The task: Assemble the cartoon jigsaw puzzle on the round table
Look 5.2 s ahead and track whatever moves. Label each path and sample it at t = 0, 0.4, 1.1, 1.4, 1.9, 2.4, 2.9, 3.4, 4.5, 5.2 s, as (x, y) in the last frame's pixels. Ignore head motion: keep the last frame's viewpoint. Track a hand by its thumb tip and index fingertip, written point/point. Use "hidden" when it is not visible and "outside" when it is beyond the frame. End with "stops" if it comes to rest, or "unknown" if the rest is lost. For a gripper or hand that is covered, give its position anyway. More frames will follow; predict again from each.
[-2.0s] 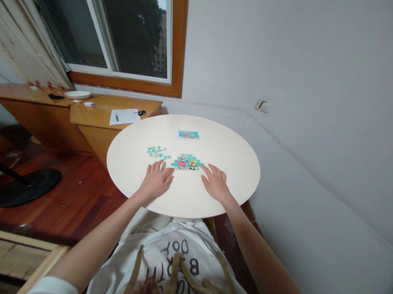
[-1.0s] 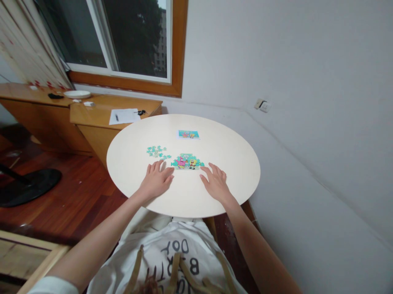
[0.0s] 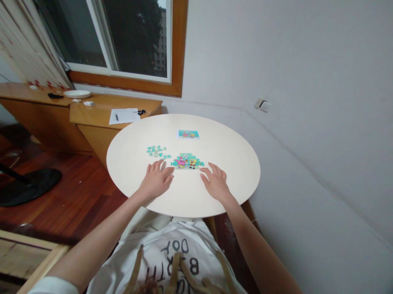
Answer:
left hand: (171, 175)/(173, 170) (171, 176)/(173, 170) (171, 176)/(173, 170) (170, 176)/(172, 171) (163, 167)/(166, 167) (144, 150)/(146, 152) (148, 151)/(150, 151) (153, 155)/(157, 156) (159, 153)/(156, 153) (157, 154)/(154, 152)

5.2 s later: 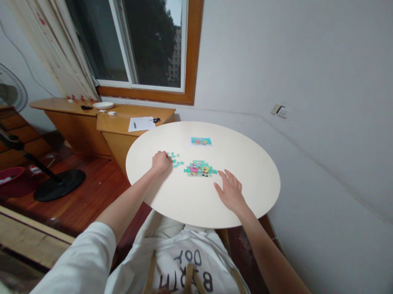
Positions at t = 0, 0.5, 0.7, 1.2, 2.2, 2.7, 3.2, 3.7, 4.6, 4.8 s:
small turquoise puzzle piece: (169, 155) (169, 155) (164, 154) (157, 154) (154, 154) (161, 154) (182, 159) (181, 159) (183, 164) (183, 164)
left hand: (171, 160)/(168, 158) (169, 159)/(171, 157) (165, 156)/(167, 156) (157, 153)/(158, 154) (153, 150)/(155, 155) (162, 148)/(163, 153) (182, 155)/(180, 155) (182, 155)/(179, 154) (186, 161)/(183, 158) (186, 160)/(184, 156)
right hand: (217, 183)/(218, 172) (217, 183)/(218, 172) (217, 183)/(218, 172) (217, 182)/(219, 173) (228, 178)/(225, 172) (230, 170)/(226, 167) (230, 162)/(227, 160) (229, 164)/(226, 161) (227, 164)/(223, 163) (227, 164)/(223, 163)

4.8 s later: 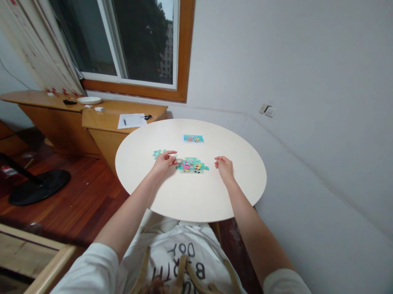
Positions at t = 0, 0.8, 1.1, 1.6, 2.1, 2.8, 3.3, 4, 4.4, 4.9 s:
left hand: (178, 157)/(176, 153) (175, 156)/(175, 155) (173, 153)/(175, 155) (172, 151)/(176, 156) (172, 152)/(177, 156) (172, 152)/(177, 157) (171, 153)/(177, 157) (180, 161)/(178, 157) (183, 162)/(182, 157) (186, 165)/(186, 161)
right hand: (218, 161)/(215, 160) (217, 160)/(214, 160) (217, 160)/(214, 160) (217, 161)/(214, 160) (217, 161)/(214, 160) (218, 162)/(214, 160) (217, 162)/(214, 160) (212, 159)/(213, 160) (210, 162)/(212, 163) (188, 176)/(183, 166)

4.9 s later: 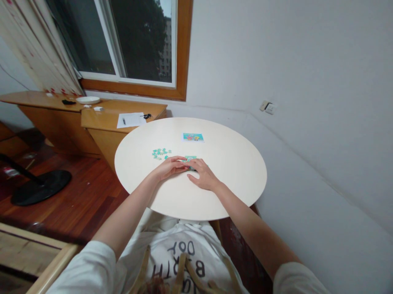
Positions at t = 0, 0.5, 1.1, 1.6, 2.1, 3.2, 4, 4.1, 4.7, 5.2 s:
left hand: (185, 164)/(186, 160) (186, 166)/(188, 161) (184, 162)/(185, 158) (179, 159)/(180, 156) (175, 157)/(176, 155) (177, 158)/(179, 158) (177, 158)/(178, 157) (177, 158)/(178, 157) (174, 157)/(176, 156) (171, 160)/(172, 159)
right hand: (188, 175)/(182, 165) (190, 172)/(183, 165) (207, 161)/(202, 160) (208, 163)/(206, 161) (204, 165)/(204, 165) (203, 167)/(202, 168) (209, 166)/(205, 166) (209, 167)/(206, 168) (209, 166)/(205, 169) (215, 164)/(210, 166)

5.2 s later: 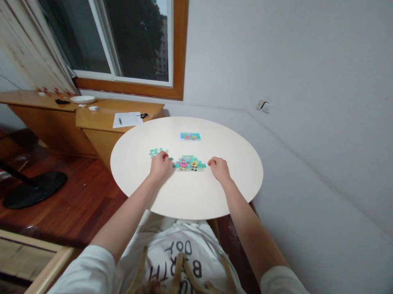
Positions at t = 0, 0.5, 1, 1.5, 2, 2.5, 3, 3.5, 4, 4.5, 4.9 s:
left hand: (168, 159)/(169, 158) (171, 162)/(174, 162) (169, 161)/(172, 162) (172, 162)/(175, 162) (172, 162)/(175, 162) (171, 161)/(174, 161) (171, 162)/(175, 161) (175, 165)/(178, 163) (176, 166)/(180, 164) (174, 162)/(177, 162) (173, 161)/(175, 160)
right hand: (213, 163)/(207, 165) (211, 164)/(205, 166) (213, 164)/(206, 166) (214, 164)/(207, 165) (214, 163)/(206, 164) (212, 163)/(205, 164) (212, 163)/(205, 164) (213, 162)/(206, 164) (213, 162)/(206, 164) (210, 161)/(205, 162) (193, 164)/(187, 159)

